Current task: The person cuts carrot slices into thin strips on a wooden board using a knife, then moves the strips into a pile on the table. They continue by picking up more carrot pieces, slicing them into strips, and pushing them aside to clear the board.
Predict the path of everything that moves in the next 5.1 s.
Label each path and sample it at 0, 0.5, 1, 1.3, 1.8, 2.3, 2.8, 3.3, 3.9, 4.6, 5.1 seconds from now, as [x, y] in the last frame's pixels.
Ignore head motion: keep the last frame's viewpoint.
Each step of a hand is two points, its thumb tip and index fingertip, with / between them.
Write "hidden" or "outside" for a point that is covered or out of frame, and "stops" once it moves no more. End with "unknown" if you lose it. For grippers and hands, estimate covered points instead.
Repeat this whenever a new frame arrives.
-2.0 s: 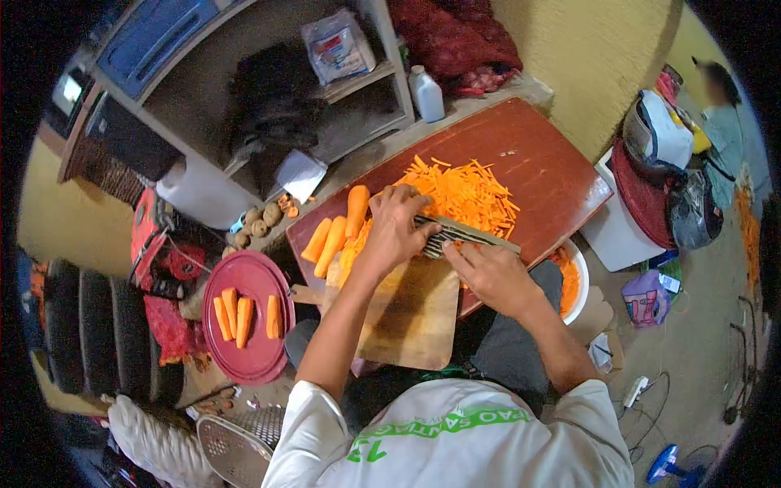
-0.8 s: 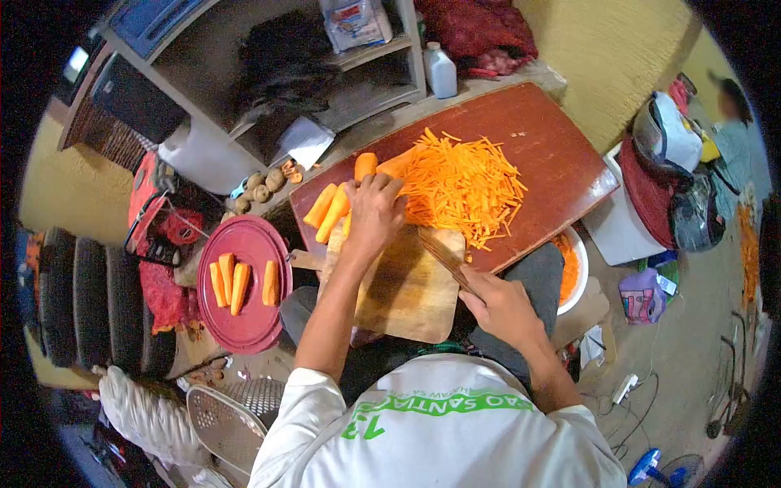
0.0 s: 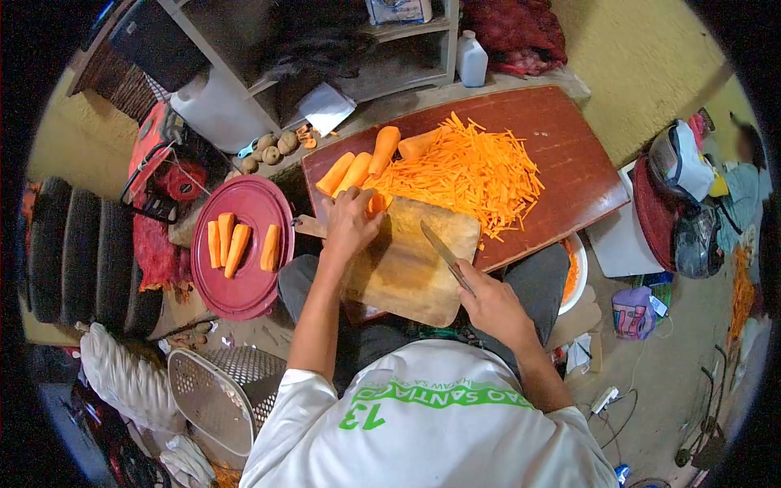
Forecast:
kitchen knife: [448, 257] [456, 259] [453, 256] [452, 258] [445, 266] [438, 286] [434, 285] [430, 283] [421, 274] [429, 283] [421, 281]
small stack of carrot slices: [375, 204] [360, 225] [357, 234] [400, 260] [410, 264] stops
left hand: [378, 217]/[371, 192] [369, 234]/[355, 208] [361, 241]/[352, 223] [403, 264]/[398, 250] [414, 279]/[408, 265] [409, 287]/[413, 268] [409, 293]/[412, 272] stops
right hand: [463, 292]/[461, 264] [463, 286]/[463, 258] [459, 283]/[460, 252] [458, 284]/[457, 255] [456, 290]/[453, 265] [460, 320]/[454, 291] [448, 311]/[447, 286] [441, 308]/[437, 283] [435, 301]/[433, 280] stops

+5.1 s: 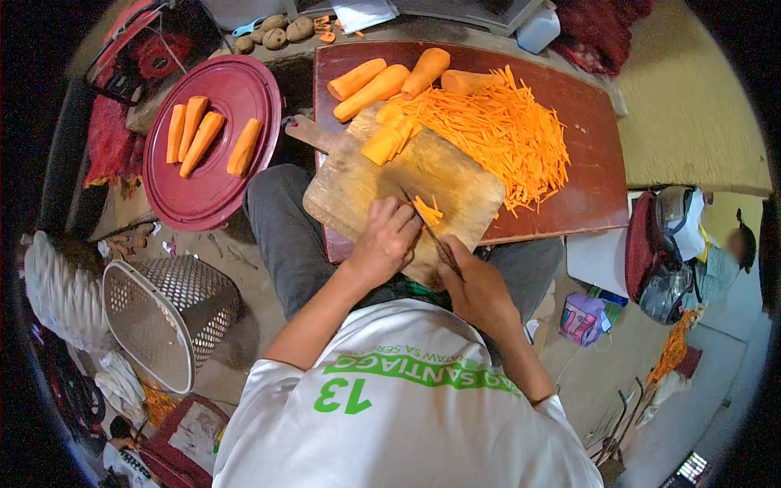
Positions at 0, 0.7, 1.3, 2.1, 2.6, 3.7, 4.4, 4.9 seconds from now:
kitchen knife: [436, 238] [444, 247] [437, 236] [436, 238] [449, 239] [504, 187] [491, 215] [472, 226]
left hand: [410, 245]/[419, 224] [409, 245]/[416, 225] [411, 241]/[417, 225] [410, 239]/[416, 223] [407, 227]/[405, 224] [438, 197]/[436, 186] [417, 137]/[415, 116] [387, 159]/[378, 132]
right hand: [442, 270]/[444, 242] [447, 276]/[447, 246] [444, 264]/[442, 239] [445, 272]/[446, 245] [458, 274]/[457, 249] [511, 229]/[519, 196] [498, 260]/[507, 226] [482, 261]/[481, 233]

